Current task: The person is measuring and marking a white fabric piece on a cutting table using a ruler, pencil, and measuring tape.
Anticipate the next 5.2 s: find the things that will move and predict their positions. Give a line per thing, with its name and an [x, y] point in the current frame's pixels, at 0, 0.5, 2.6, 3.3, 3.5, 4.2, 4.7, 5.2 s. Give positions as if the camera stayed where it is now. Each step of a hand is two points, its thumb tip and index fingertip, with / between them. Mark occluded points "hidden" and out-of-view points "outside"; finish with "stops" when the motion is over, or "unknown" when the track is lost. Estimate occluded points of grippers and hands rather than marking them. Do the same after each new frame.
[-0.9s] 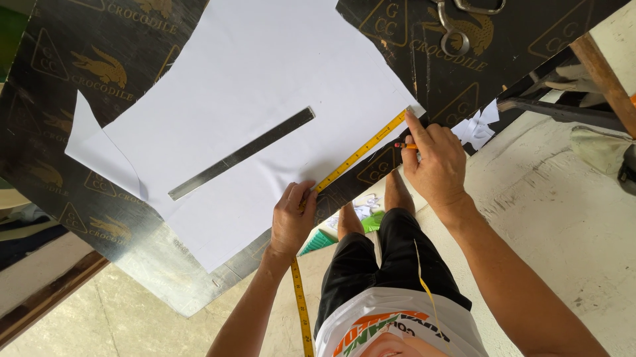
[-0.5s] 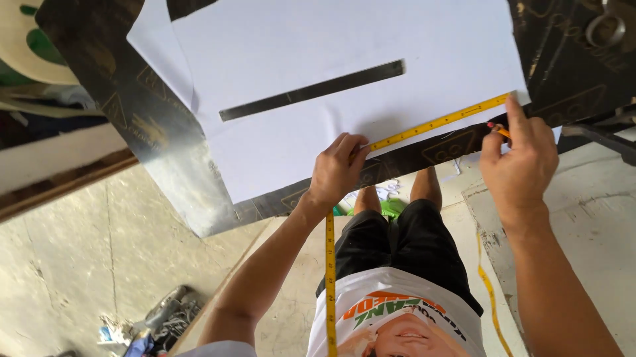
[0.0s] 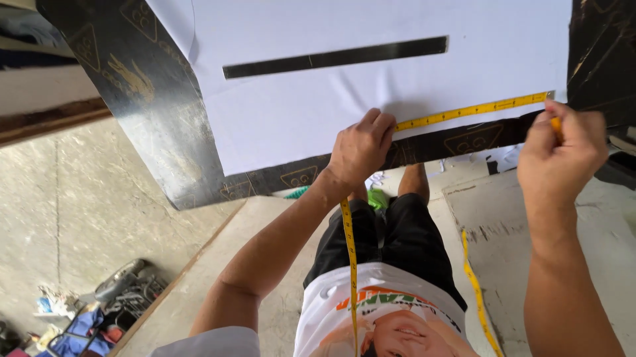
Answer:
black metal ruler: [336, 59] [336, 59] [391, 136] [390, 155] [388, 157] [392, 153] [395, 162] [393, 113]
orange pencil: [556, 125] [429, 144] [434, 213] [429, 229] [461, 216] [406, 125] hidden hidden
yellow measuring tape: [402, 126] [401, 122] [334, 316] stops
left hand: [390, 123]/[388, 124] [391, 126]/[389, 124] outside [396, 154]/[381, 101] [396, 156]/[379, 102] [400, 153]/[384, 97] [398, 158]/[383, 104] [252, 72]/[221, 34]
right hand: [548, 111]/[545, 100] [412, 135]/[407, 129] [409, 219]/[418, 210] [413, 224]/[414, 224] [456, 207]/[440, 207] [393, 116]/[384, 107] [418, 199]/[410, 190] [394, 131]/[410, 103]

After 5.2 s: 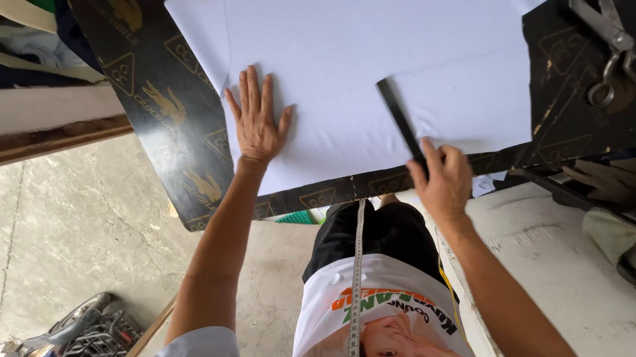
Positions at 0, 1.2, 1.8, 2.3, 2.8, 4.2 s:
black metal ruler: [412, 144] [509, 105] [493, 114] [430, 146] [417, 148] [424, 136]
orange pencil: hidden hidden hidden hidden [437, 218] [443, 194]
yellow measuring tape: [358, 273] [466, 298] [379, 271] [290, 238] stops
left hand: [291, 105]/[269, 72] [464, 275]/[465, 262] [386, 209]/[391, 198] [418, 83]/[421, 61] [402, 93]/[407, 80] [393, 110]/[407, 101]
right hand: [414, 158]/[429, 137] [441, 208]/[440, 201] [542, 162]/[556, 149] [450, 214]/[443, 206] [424, 204]/[432, 201] [440, 185]/[444, 180]

